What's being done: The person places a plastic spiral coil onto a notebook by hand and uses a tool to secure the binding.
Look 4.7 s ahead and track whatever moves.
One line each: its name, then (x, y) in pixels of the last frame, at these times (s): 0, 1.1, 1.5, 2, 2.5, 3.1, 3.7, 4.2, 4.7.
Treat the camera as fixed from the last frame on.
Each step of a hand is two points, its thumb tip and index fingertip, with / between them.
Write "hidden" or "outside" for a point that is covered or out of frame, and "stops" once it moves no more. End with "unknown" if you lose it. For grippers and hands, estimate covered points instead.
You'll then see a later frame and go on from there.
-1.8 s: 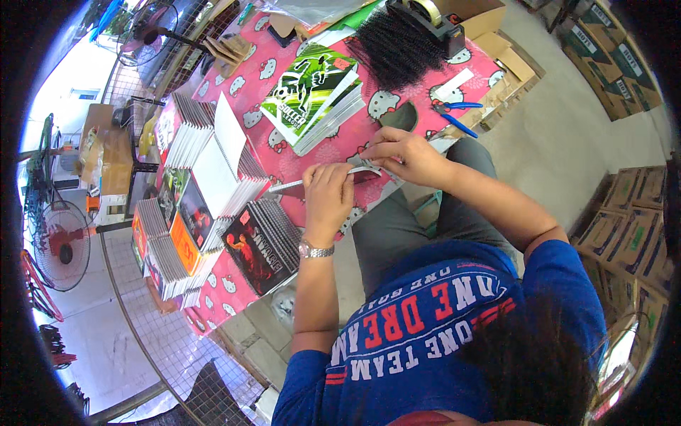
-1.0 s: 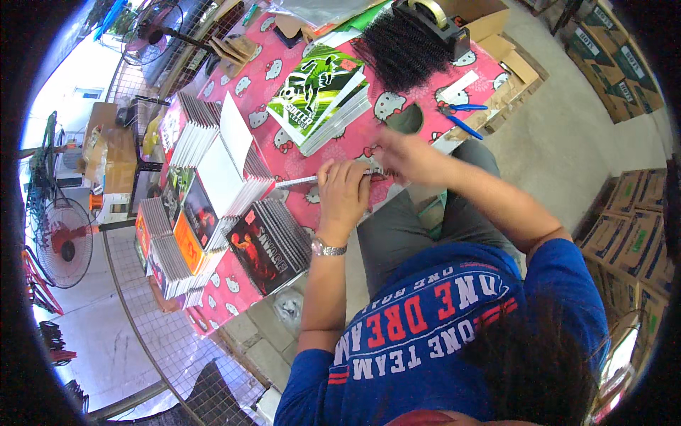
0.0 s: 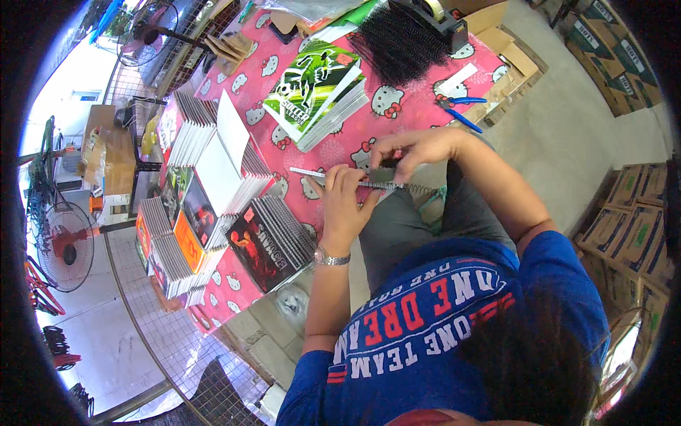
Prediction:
black notebook with red figure: (349, 183) (360, 183) (361, 187) (370, 188) (377, 183) (370, 172) (371, 170) (371, 165) (237, 259)
dark green rubber pad: (387, 166) (388, 162) (372, 170) (354, 164) (377, 126) (476, 70) stops
blue-handled cutting pliers: (458, 109) (458, 109) (458, 109) (458, 109) (458, 109) (448, 114) (340, 227) (341, 228) (400, 161)
black spiral coil: (404, 187) (398, 183) (386, 186) (381, 187) (382, 178) (359, 159) (363, 162) (360, 158) (246, 242)
left hand: (375, 193)/(360, 175) (365, 189)/(353, 176) (346, 192)/(337, 177) (341, 190)/(331, 177) (342, 186)/(333, 175) (332, 195)/(322, 188) (330, 200)/(327, 190) (335, 203)/(332, 193) (212, 248)/(205, 236)
right hand: (405, 179)/(378, 170) (391, 175)/(366, 172) (383, 182)/(354, 178) (371, 179)/(341, 176) (387, 136)/(376, 119) (454, 124)/(453, 98) (361, 227)/(343, 197) (365, 226)/(347, 200) (419, 164)/(412, 140)

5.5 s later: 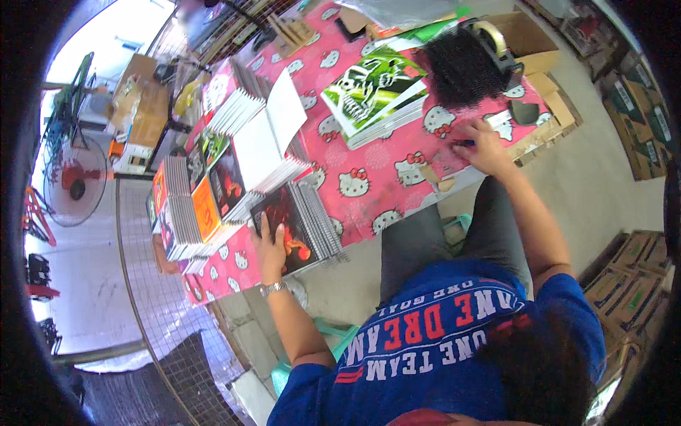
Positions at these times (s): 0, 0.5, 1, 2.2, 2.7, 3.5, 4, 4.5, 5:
dark green rubber pad: (524, 112) (524, 112) (524, 112) (524, 112) (524, 112) (524, 112) (528, 96) (441, 159) (444, 158)
blue-handled cutting pliers: (464, 143) (489, 156) stops
stack of green soccer notebooks: (378, 102) (383, 98) (400, 164) (446, 188) stops
green soccer notebook: (373, 87) (378, 85) (394, 154) (378, 165) (374, 156) (376, 158) (386, 153) (382, 159) (380, 164)
black spiral coil: hidden hidden hidden (491, 123) (449, 142) (443, 150) (470, 179) (462, 184) (472, 186)
left hand: (281, 226)/(261, 212) (342, 116)/(350, 115) (358, 200)/(362, 188) (387, 166)/(394, 149) (401, 154)/(408, 140) (412, 153)/(410, 136) (397, 158)/(406, 147) (414, 178)/(401, 160) (415, 179)/(396, 154)
right hand: (459, 148)/(458, 125) (415, 82)/(409, 88) (450, 157)/(438, 167) (484, 135)/(472, 109) (454, 148)/(438, 134) (436, 159)/(425, 120) (508, 94)/(516, 91) (451, 168)/(421, 162) (447, 171)/(417, 158)

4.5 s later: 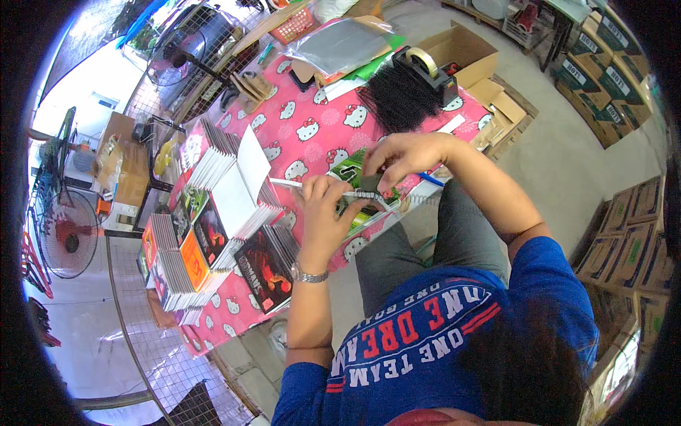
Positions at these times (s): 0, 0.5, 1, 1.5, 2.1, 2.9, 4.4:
dark green rubber pad: (372, 181) (368, 179) (337, 175) (352, 169) (328, 171) (364, 149) (457, 130)
blue-handled cutting pliers: (428, 178) (428, 178) (428, 178) (428, 178) (428, 178) (428, 178) (326, 223)
green soccer notebook: (325, 192) (325, 196) (325, 196) (341, 199) (350, 202) (351, 196) (340, 171)
black spiral coil: (399, 198) (407, 196) (388, 192) (386, 186) (369, 191) (352, 178) (324, 156)
left hand: (361, 204)/(347, 191) (362, 204)/(341, 187) (338, 201)/(319, 186) (343, 197)/(322, 185) (311, 200)/(301, 188) (310, 195)/(301, 184) (302, 213)/(298, 200)
right hand: (384, 187)/(362, 188) (378, 189)/(355, 185) (355, 185)/(336, 184) (367, 170)/(337, 176) (338, 184)/(319, 183) (377, 151)/(375, 142) (334, 235)/(323, 206)

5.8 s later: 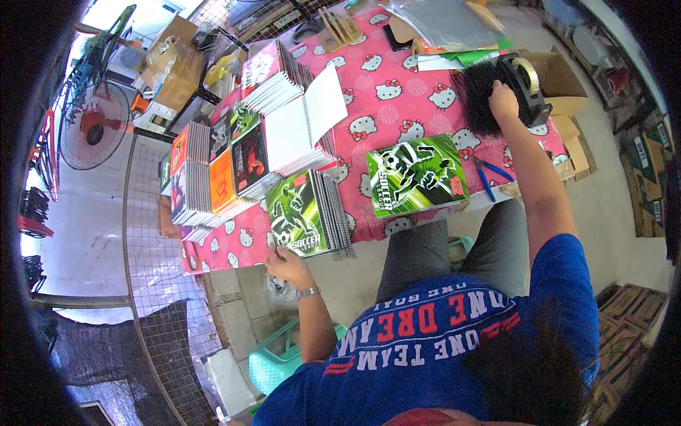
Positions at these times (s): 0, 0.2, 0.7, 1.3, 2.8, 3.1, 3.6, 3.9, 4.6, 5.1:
dark green rubber pad: (548, 163) (548, 163) (548, 163) (548, 163) (459, 162) (463, 165) (441, 154) (455, 149) (436, 152) (436, 130)
green soccer notebook: (417, 171) (417, 171) (413, 165) (390, 150) (401, 156) (402, 158) (399, 162) (404, 161) (431, 178) (427, 169)
black spiral coil: hidden (512, 81) (475, 103) (476, 156) (499, 199) (494, 190) (466, 187) (468, 183) (460, 177) (437, 157)
left hand: (279, 249)/(272, 248) (277, 249)/(270, 248) (418, 143)/(417, 131) (417, 156)/(422, 145) (425, 177)/(419, 159) (432, 182)/(419, 162) (404, 169)/(393, 149) (410, 169)/(398, 149) (395, 160)/(390, 138) (384, 151)/(383, 138)
right hand: (496, 90)/(496, 87) (504, 77)/(504, 72) (479, 106)/(472, 104) (465, 159)/(457, 144) (462, 169)/(450, 158) (466, 167)/(442, 161) (433, 163)/(420, 150) (440, 153)/(420, 145) (436, 149)/(410, 142) (420, 133)/(399, 132)

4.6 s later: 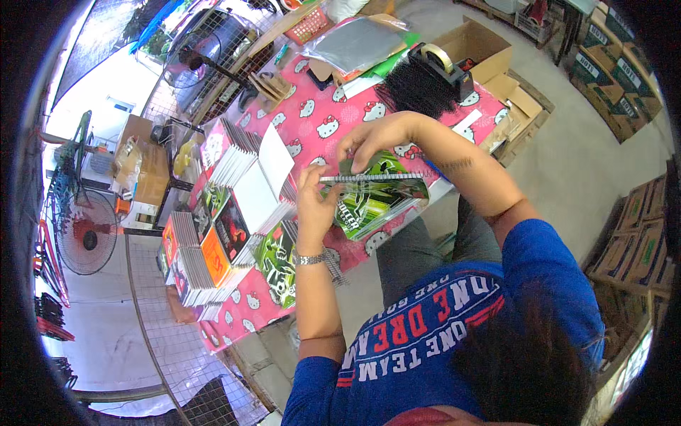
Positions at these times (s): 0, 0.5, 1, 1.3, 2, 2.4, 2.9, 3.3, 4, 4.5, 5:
dark green rubber pad: (349, 165) (345, 148) (467, 132) (477, 131) stops
blue-handled cutting pliers: (433, 167) (433, 167) (433, 167) (428, 162) (335, 211) (425, 159) (432, 163) stops
green soccer notebook: (375, 189) (371, 182) (354, 166) (352, 170) (353, 163) (264, 244) (287, 261) (284, 263) stops
green soccer notebook: hidden hidden hidden hidden hidden (369, 187) (369, 187) (369, 187) (341, 177) (337, 188) (337, 187)
black spiral coil: (394, 176) (380, 168) (334, 149) (341, 147) (339, 152) (267, 236) (307, 253) (304, 255) hidden hidden hidden
black spiral coil: hidden hidden hidden hidden hidden hidden hidden (420, 62) (399, 142) (403, 164) (401, 170)
left hand: (341, 186)/(329, 170) (333, 183)/(327, 172) (315, 185)/(313, 180) (322, 183)/(314, 176) (321, 198)/(320, 190) (232, 233)/(230, 224) (287, 263)/(265, 252) (283, 263)/(264, 252) (342, 173)/(336, 160) (370, 182)/(360, 175) (372, 183)/(361, 178)
right hand: (360, 162)/(342, 167) (343, 155)/(331, 162) (461, 138)/(475, 117) (435, 168)/(437, 148) (353, 220)/(339, 196) (424, 169)/(422, 148) (414, 89)/(416, 86) (417, 57)/(417, 52) (404, 148)/(391, 136) (399, 167)/(385, 160) (395, 173)/(380, 169)

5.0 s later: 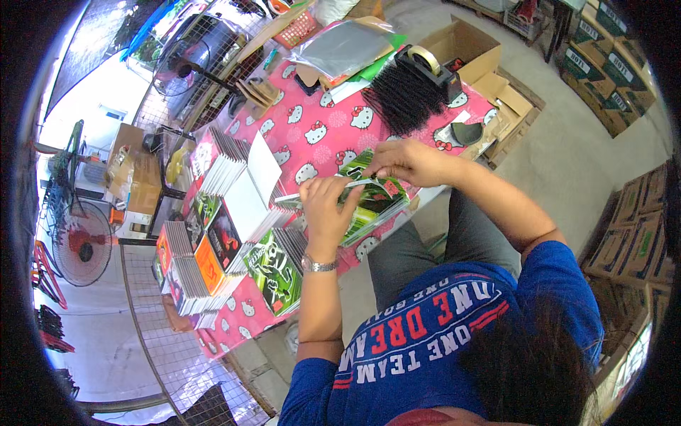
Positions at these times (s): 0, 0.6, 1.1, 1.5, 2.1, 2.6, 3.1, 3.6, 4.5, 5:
dark green rubber pad: (466, 133) (466, 133) (436, 131) (368, 172) (359, 166) (348, 177) (360, 169) (361, 162) (363, 154) (468, 125)
green soccer notebook: (326, 194) (328, 195) (331, 196) (331, 196) (334, 197) (346, 196) (359, 198) (370, 194) (363, 194) (359, 181)
black spiral coil: (388, 176) (382, 182) (415, 182) (411, 180) (401, 184) (399, 189) (392, 191) (372, 188) (357, 180) (345, 163)
left hand: (360, 189)/(349, 184) (368, 189)/(365, 175) (370, 193)/(362, 185) (359, 195)/(340, 187) (354, 199)/(333, 189) (353, 200)/(334, 190) (353, 200)/(333, 192) (339, 198)/(327, 187) (323, 189)/(317, 179) (318, 196)/(310, 191)
right hand: (383, 179)/(367, 176) (383, 189)/(377, 163) (427, 134)/(438, 121) (381, 172)/(372, 172) (364, 167)/(347, 176) (361, 179)/(351, 179) (351, 178)/(350, 183) (344, 175)/(331, 179) (377, 146)/(379, 141) (421, 177)/(422, 153)

